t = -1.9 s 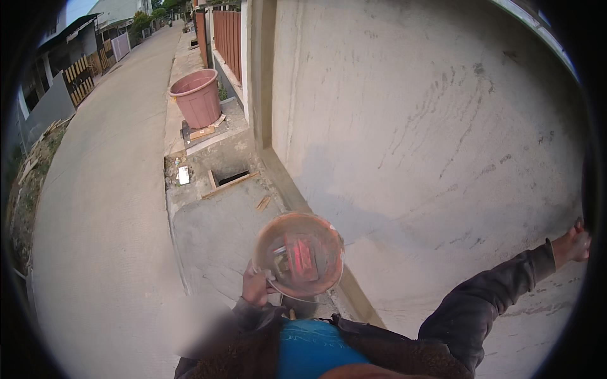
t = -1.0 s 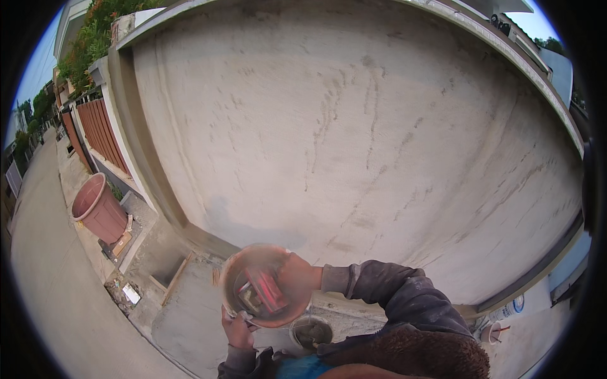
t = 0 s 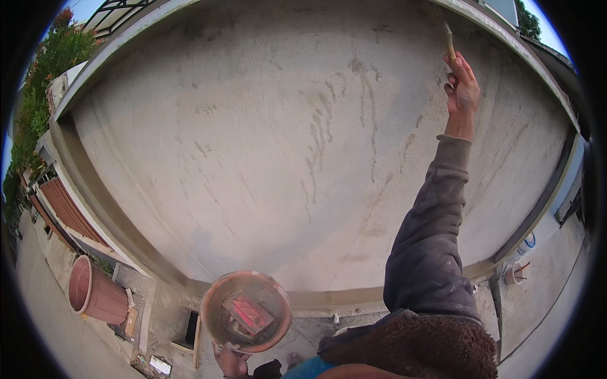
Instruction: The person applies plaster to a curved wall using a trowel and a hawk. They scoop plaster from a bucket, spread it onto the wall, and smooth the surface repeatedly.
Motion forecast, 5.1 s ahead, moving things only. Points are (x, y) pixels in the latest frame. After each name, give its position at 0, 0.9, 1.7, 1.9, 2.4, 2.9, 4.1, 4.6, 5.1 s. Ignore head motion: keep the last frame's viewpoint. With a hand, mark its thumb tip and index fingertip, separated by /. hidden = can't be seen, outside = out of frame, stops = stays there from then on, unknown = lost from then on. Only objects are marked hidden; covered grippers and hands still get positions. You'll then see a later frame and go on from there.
orange plastic bucket: (246, 312) (225, 326) (209, 310) (200, 309) (172, 293) (165, 292) (142, 284) (135, 276) (131, 282)
wooden-handled paintbrush: (451, 45) (381, 14) (169, 238) (209, 286) (133, 187) (320, 20) (147, 264) (101, 188) (113, 95)
red plastering float: (249, 314) (227, 329) (209, 312) (199, 310) (174, 293) (165, 293) (141, 286) (135, 276) (132, 283)
rectangular metal hawk: (238, 327) (221, 342) (206, 327) (196, 324) (166, 305) (158, 304) (139, 297) (129, 286) (127, 294)
left hand: (236, 344)/(230, 336) (216, 351)/(216, 348) (207, 339)/(193, 330) (198, 333)/(184, 323) (162, 319)/(156, 307) (149, 316)/(150, 308) (139, 305)/(132, 297) (126, 297)/(123, 288) (121, 303)/(119, 295)
right hand: (454, 59)/(453, 53) (389, 33)/(391, 27) (185, 221)/(176, 224) (215, 277)/(216, 281) (148, 187)/(146, 182) (307, 43)/(324, 41) (152, 256)/(152, 260) (109, 189)/(109, 185) (117, 115)/(122, 105)

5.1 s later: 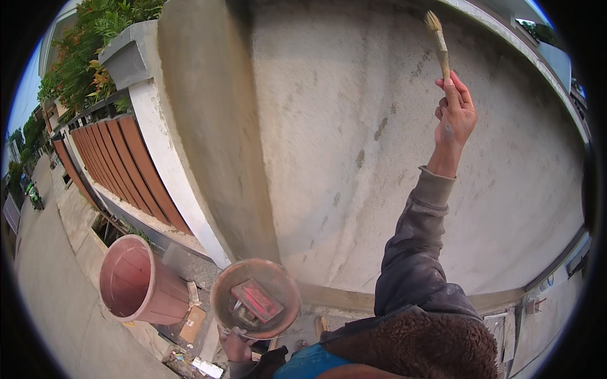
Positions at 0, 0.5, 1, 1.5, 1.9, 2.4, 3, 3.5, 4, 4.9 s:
orange plastic bucket: (255, 298) (258, 305) (284, 299) (352, 300) (420, 297) (403, 305) (362, 326) (361, 344) (424, 326) (497, 297)
wooden-handled paintbrush: (442, 49) (490, 64) (379, 29) (541, 136) (551, 131) (560, 127) (523, 81) hidden hidden (548, 199)
red plastering float: (257, 300) (260, 307) (286, 300) (355, 302) (420, 298) (406, 305) (367, 325) (365, 343) (427, 324) (499, 296)
rectangular metal hawk: (247, 316) (248, 321) (271, 312) (342, 316) (411, 312) (397, 322) (357, 343) (355, 362) (418, 339) (496, 308)
left hand: (239, 331)/(226, 316) (239, 334)/(228, 322) (264, 324)/(257, 315) (333, 329)/(323, 322) (407, 323)/(393, 311) (388, 337)/(380, 327) (349, 365)/(347, 361) (349, 374)/(341, 363) (417, 353)/(400, 344) (496, 319)/(486, 312)
right hand: (445, 80)/(447, 73) (493, 80)/(492, 75) (383, 48)/(388, 44) (542, 162)/(541, 154) (438, 285)/(437, 285) (559, 143)/(556, 135) (516, 98)/(514, 95) (571, 162)/(571, 160) unknown

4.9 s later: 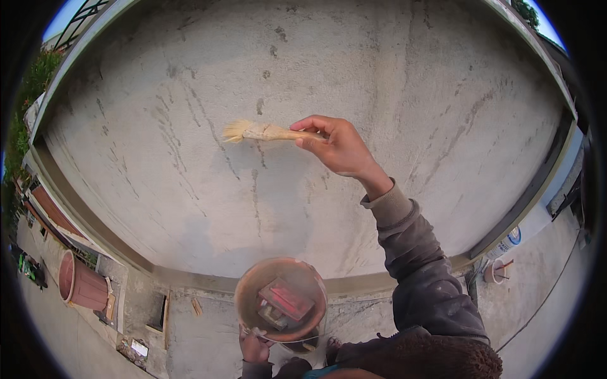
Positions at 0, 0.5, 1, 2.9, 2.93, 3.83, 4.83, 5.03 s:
orange plastic bucket: (281, 299) (253, 320) (242, 344) (351, 316) (351, 316) (373, 288) (393, 263) (391, 270)
wooden-handled paintbrush: (268, 133) (499, 48) (167, 25) (504, 54) (485, 41) (506, 131) (559, 118) (549, 91)
red plastering float: (285, 298) (256, 321) (246, 345) (355, 317) (354, 317) (377, 289) (395, 265) (394, 271)
rectangular metal hawk: (273, 316) (248, 338) (242, 361) (348, 334) (347, 334) (367, 305) (387, 281) (387, 289)
left hand: (259, 332)/(249, 315) (238, 351)/(222, 338) (237, 373)/(238, 368) (342, 348)/(332, 339) (343, 348)/(330, 341) (363, 320)/(342, 312) (382, 289)/(374, 283) (385, 294)/(374, 290)
right hand: (300, 142)/(295, 134) (480, 54)/(481, 55) (188, 38)/(194, 31) (514, 62)/(512, 64) (495, 46)/(492, 48) (517, 154)/(515, 147) (555, 122)/(554, 118) (548, 92)/(547, 89)

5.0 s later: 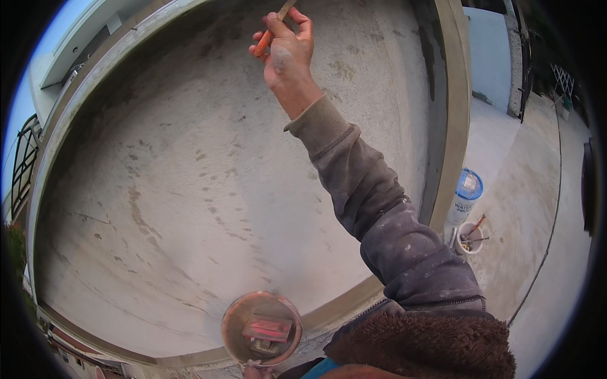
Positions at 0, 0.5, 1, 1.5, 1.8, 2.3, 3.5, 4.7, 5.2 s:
orange plastic bucket: (262, 329) (260, 332) (268, 323) (273, 324) (273, 325) (274, 326) outside outside outside
wooden-handled paintbrush: (283, 12) (362, 2) (388, 6) (409, 11) (388, 3) (400, 6) outside outside outside
red plastering float: (267, 329) (266, 332) (275, 326) (279, 327) (278, 328) (279, 332) outside outside outside
rectangular metal hawk: (263, 347) (264, 349) (272, 343) (276, 343) (275, 345) hidden outside outside outside
left hand: (252, 354)/(253, 348) (255, 346)/(254, 341) (257, 328)/(256, 323) (260, 325)/(259, 320) (262, 324)/(260, 318) (264, 325)/(262, 319) outside outside outside
right hand: (270, 20)/(285, 13) (370, 12)/(365, 7) (408, 5)/(410, 5) (409, 14)/(412, 13) (390, 9)/(394, 8) (401, 11)/(407, 12) (264, 376)/(263, 375) outside outside

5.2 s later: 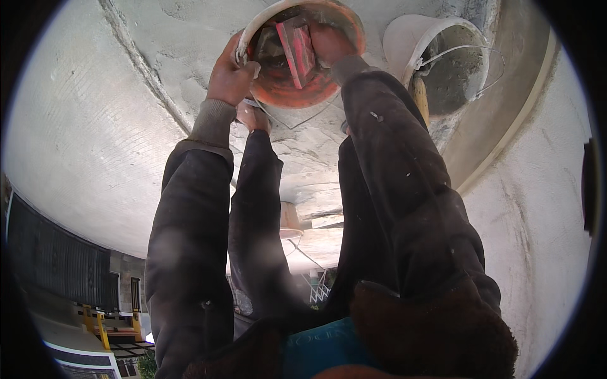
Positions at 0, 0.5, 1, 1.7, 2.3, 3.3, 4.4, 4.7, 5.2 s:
wooden-handled paintbrush: (353, 119) (326, 98) (304, 82) (295, 60) (287, 38) stops
red plastering float: (297, 50) (284, 37) (274, 37) (279, 20) (300, 28) stops
rectangular metal hawk: (271, 47) (267, 32) (259, 48) (249, 70) (149, 54) (411, 101) (387, 77) (377, 74) (265, 25)
wooden-handled trowel: (419, 87) (419, 87) (419, 87) (419, 87) (440, 72) (420, 71) (407, 72) (410, 78) (428, 105)
left hand: (256, 62)/(252, 32) (237, 46)/(233, 30) (278, 44)/(269, 45) (253, 85)/(232, 62) (141, 49)/(127, 53) (423, 83)/(427, 66) (388, 55)/(390, 57) (376, 54)/(375, 53) (264, 29)/(244, 21)
right hand: (309, 35)/(310, 25) (287, 39)/(307, 27) (315, 63)/(312, 47) (298, 47)/(293, 30) (419, 79)/(437, 73) (428, 81)/(428, 84) (409, 79)/(407, 83) (418, 93)/(410, 96) (437, 140)/(428, 139)

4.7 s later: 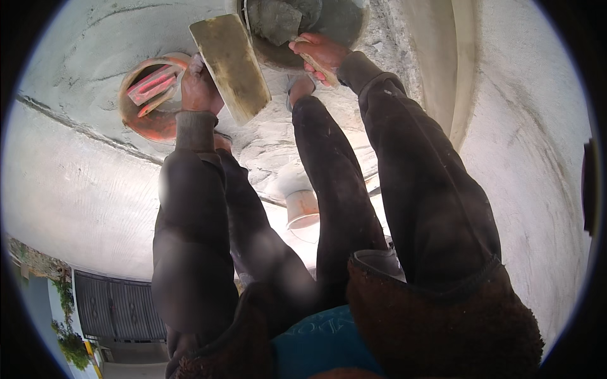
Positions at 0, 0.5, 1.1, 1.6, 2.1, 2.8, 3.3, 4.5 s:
rectangular metal hawk: (230, 68) (127, 117) hidden hidden hidden hidden hidden hidden
wooden-handled trowel: (287, 33) (318, 46) hidden hidden hidden hidden hidden hidden
left hand: (207, 59)/(217, 53) (125, 123)/(121, 119) unknown
right hand: (289, 47)/(292, 52) (338, 79)/(333, 83) unknown

